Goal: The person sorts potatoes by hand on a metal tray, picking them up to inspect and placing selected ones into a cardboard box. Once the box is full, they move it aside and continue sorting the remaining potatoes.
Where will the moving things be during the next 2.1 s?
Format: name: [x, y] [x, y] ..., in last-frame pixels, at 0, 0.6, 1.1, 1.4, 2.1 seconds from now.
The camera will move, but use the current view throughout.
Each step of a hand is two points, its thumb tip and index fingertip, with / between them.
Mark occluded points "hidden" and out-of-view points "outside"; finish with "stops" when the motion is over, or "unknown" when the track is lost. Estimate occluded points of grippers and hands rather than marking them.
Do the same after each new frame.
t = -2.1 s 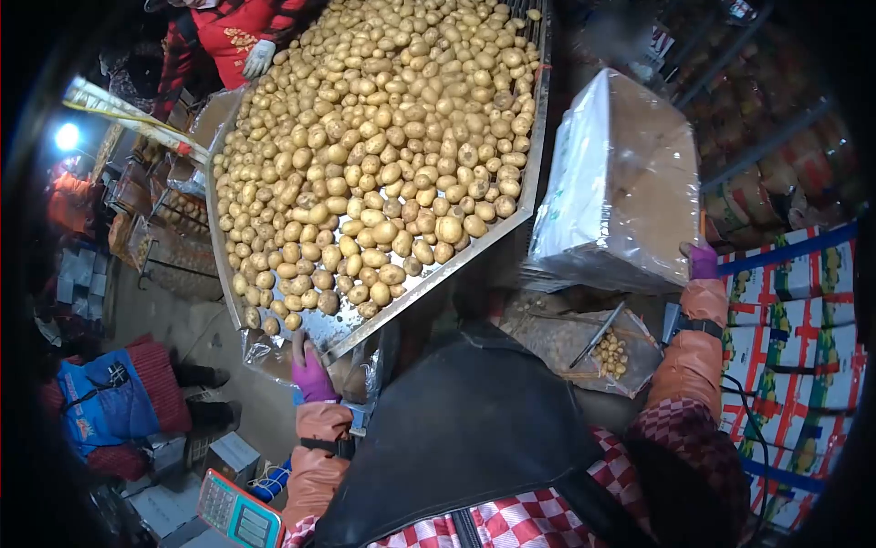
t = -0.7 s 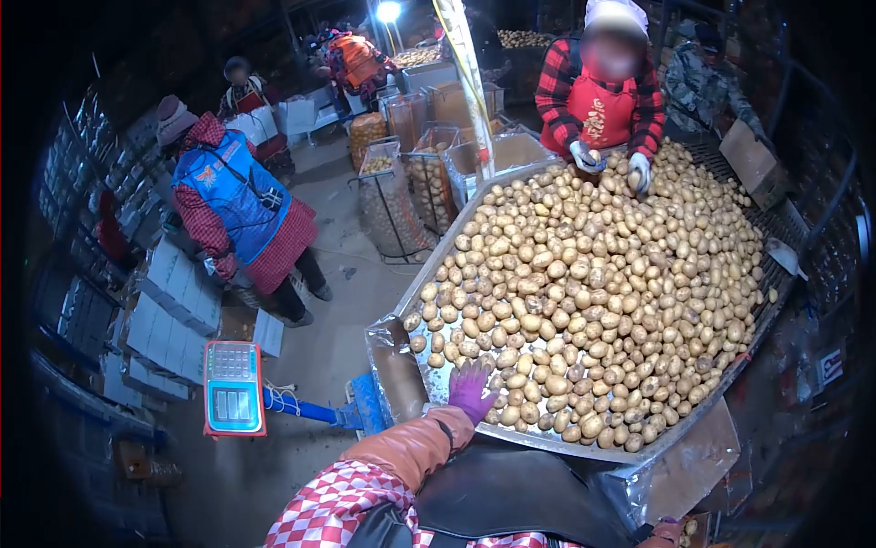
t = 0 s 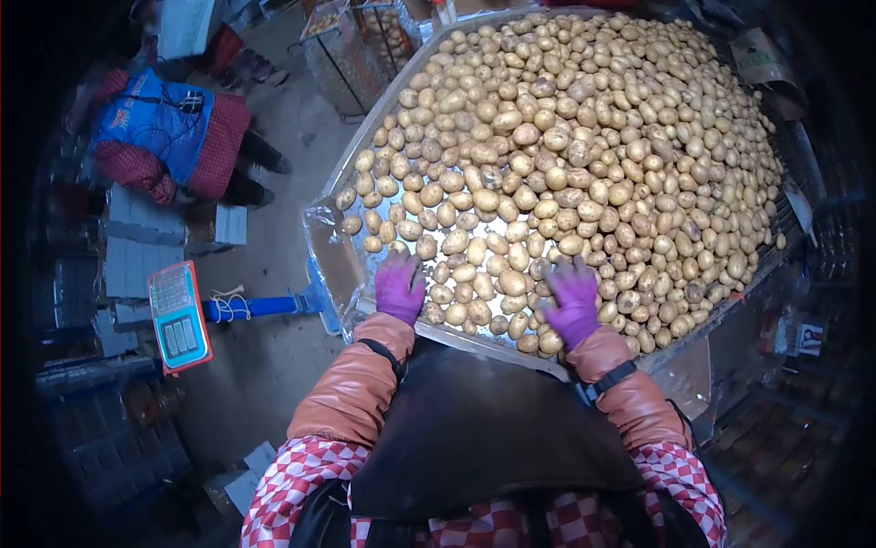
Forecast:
left hand: [422, 275]/[419, 257] [427, 268]/[428, 240] [397, 175]/[401, 155] [403, 178]/[409, 161] [419, 247]/[423, 214]
right hand: [544, 301]/[549, 269] [513, 301]/[516, 267] [483, 263]/[491, 246] [492, 321]/[497, 294] [455, 307]/[450, 283]

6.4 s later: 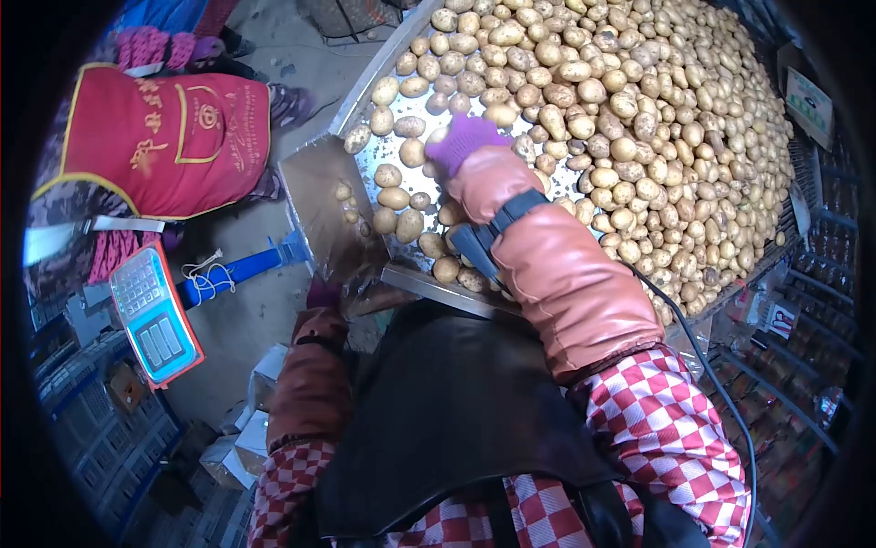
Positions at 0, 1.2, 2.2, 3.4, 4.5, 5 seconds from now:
left hand: [341, 278]/[316, 266] [461, 226]/[460, 188] [406, 200]/[396, 172] [449, 198]/[456, 178] [587, 257]/[607, 231] [512, 236]/[519, 220]
right hand: [450, 178]/[447, 157] [617, 306]/[649, 289] [548, 252]/[542, 228] [562, 234]/[569, 207] [629, 299]/[614, 277] [661, 337]/[677, 328]

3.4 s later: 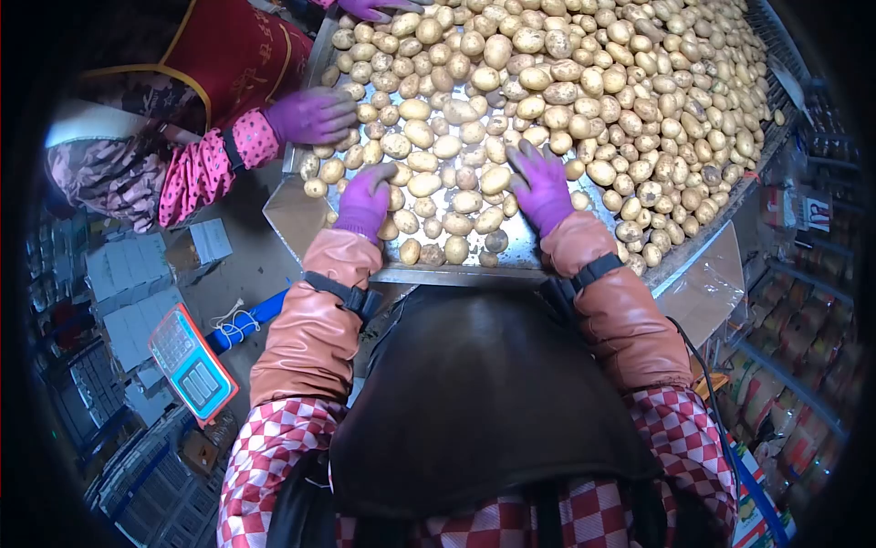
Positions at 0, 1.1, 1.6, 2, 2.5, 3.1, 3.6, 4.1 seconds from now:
left hand: [388, 189]/[390, 168] [535, 193]/[542, 159] [452, 200]/[453, 183] [406, 217]/[388, 193] [428, 223]/[413, 193] [439, 145]/[425, 117] [433, 220]/[426, 184] [450, 160]/[447, 126]
right hand: [513, 181]/[510, 153] [601, 222]/[583, 205] [669, 257]/[686, 242] [569, 160]/[587, 131] [477, 169]/[479, 141] [457, 220]/[446, 199] [506, 101]/[507, 68] [499, 213]/[493, 182]

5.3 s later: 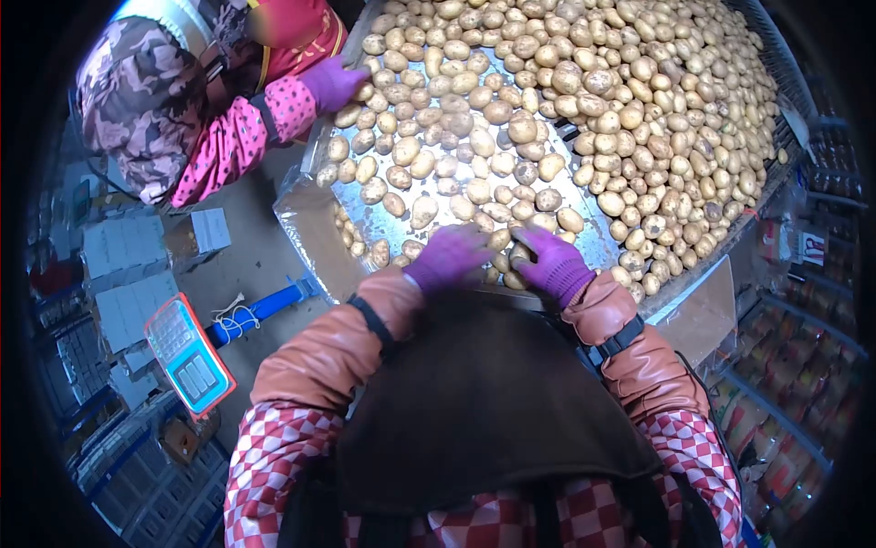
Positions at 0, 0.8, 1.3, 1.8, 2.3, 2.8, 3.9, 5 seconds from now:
left hand: [478, 266]/[487, 251] [457, 226]/[464, 186] [428, 229]/[423, 206] [493, 192]/[497, 157] [418, 222]/[410, 195] [443, 114]/[433, 93] [534, 250]/[548, 215] [563, 236]/[566, 211]
right hand: [516, 263]/[515, 228] [529, 270]/[520, 251] [530, 212]/[525, 200] [537, 241]/[531, 212] [524, 93]/[526, 86] [523, 146]/[520, 134] [613, 243]/[595, 213] [621, 230]/[602, 219]

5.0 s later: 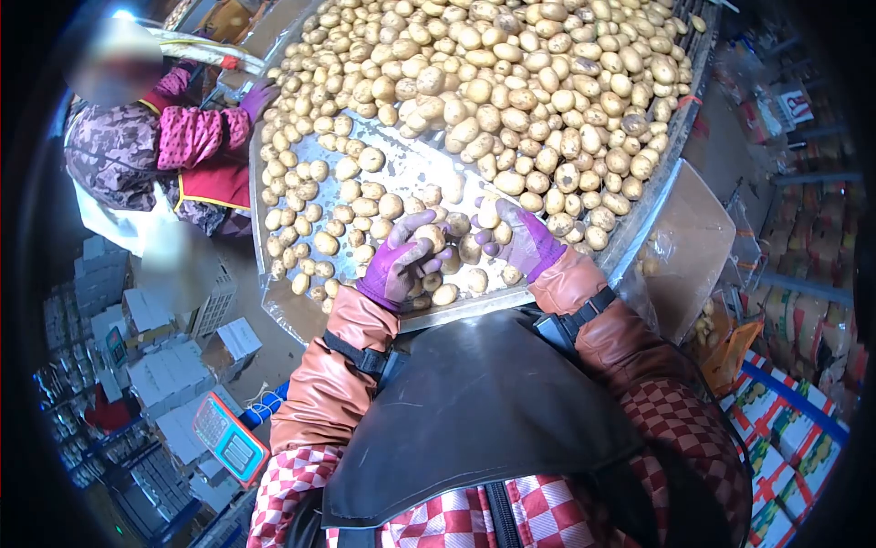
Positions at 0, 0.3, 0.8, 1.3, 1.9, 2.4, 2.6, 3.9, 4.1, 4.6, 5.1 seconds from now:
round yellow potato: [428, 240] [433, 247] [418, 284] [437, 274] hidden hidden hidden hidden hidden hidden hidden
handful of yellow potatoes: [493, 223] [463, 222] [494, 242] [508, 263] [471, 253] hidden hidden hidden hidden hidden hidden
left hand: [422, 243]/[428, 217] [454, 251]/[438, 218] [409, 247]/[452, 240] [413, 228]/[463, 255] [378, 217]/[420, 204] [360, 259]/[360, 243] [375, 275]/[371, 247] [420, 273]/[423, 237] [362, 283]/[350, 253] [353, 297]/[343, 282] [364, 215]/[356, 202]
right hand: [498, 203]/[477, 203] [462, 211]/[457, 208] [478, 222]/[462, 219] [489, 227]/[489, 265] [484, 221]/[462, 217] [494, 234]/[478, 224] [464, 234]/[462, 223] [593, 311]/[570, 310] [546, 263]/[536, 248] [448, 209]/[463, 172] [432, 281]/[420, 258]

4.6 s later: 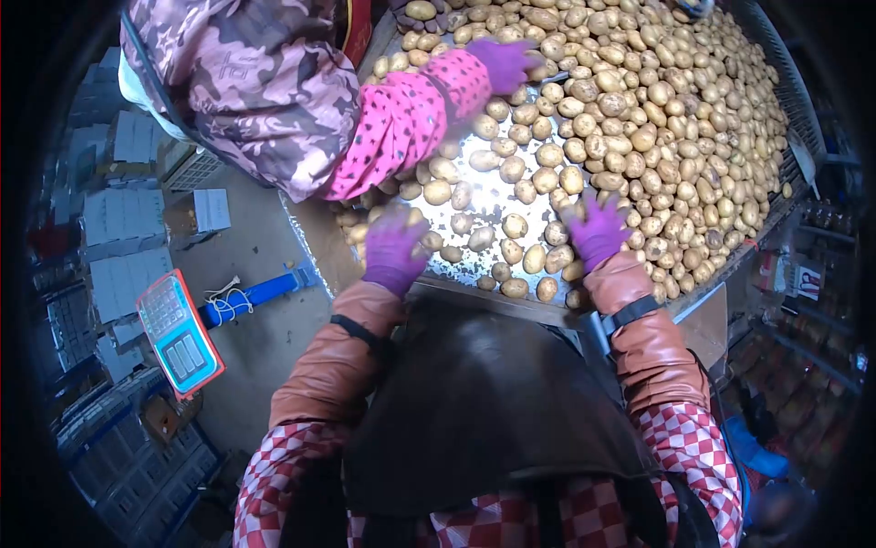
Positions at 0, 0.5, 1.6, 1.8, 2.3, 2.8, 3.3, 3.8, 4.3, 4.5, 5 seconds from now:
large blemished potato: hidden hidden hidden hidden [605, 238] [694, 343] hidden hidden hidden hidden hidden
left hand: [426, 244]/[424, 223] [480, 169]/[474, 150] [453, 229]/[448, 194] [468, 248]/[472, 212] [516, 179]/[512, 139] [508, 258]/[536, 224] [510, 282]/[538, 251] [469, 261]/[476, 230] [477, 110]/[468, 95] [495, 143]/[493, 117] [464, 241]/[475, 207]
right hand: [563, 216]/[590, 193] [539, 279]/[534, 250] [629, 263]/[641, 243] [560, 227]/[581, 198] [593, 264]/[612, 213] [704, 348]/[697, 328] [649, 267]/[635, 251] [504, 241]/[507, 213] [513, 234]/[505, 209] [551, 235]/[542, 216] [553, 209]/[551, 190]

